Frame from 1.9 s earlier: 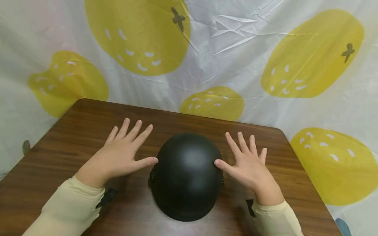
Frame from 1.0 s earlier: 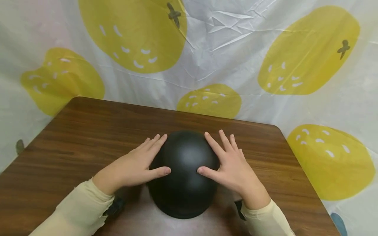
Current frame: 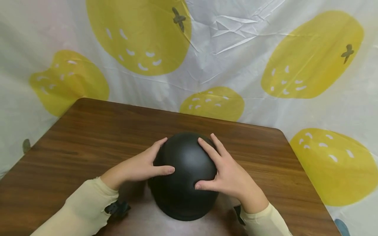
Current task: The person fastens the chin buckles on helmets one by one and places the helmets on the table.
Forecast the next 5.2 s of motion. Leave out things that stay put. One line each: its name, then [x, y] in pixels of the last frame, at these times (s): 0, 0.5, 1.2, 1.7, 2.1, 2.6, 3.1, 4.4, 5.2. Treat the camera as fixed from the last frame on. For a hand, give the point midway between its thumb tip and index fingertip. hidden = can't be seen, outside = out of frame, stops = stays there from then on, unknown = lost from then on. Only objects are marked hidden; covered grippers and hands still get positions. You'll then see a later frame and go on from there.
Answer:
black helmet: [185, 176] [185, 176] [185, 176] [186, 170] [187, 169] [189, 166] [188, 165] [189, 161] [188, 160]
right hand: [198, 159] [198, 162] [202, 160] [204, 159] [205, 160] [208, 161] stops

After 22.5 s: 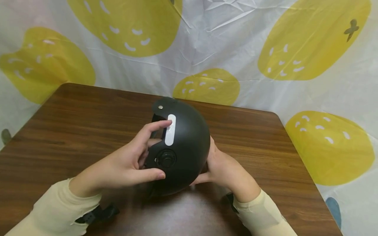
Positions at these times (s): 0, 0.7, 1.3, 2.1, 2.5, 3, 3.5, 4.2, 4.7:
left hand: [171, 146] [173, 149] [175, 153] [177, 156] [178, 157] [178, 158] [180, 161] [179, 156] [178, 156]
right hand: [197, 153] [196, 154] [196, 156] [194, 157] [193, 157] [192, 159] [191, 162] [195, 153] [197, 153]

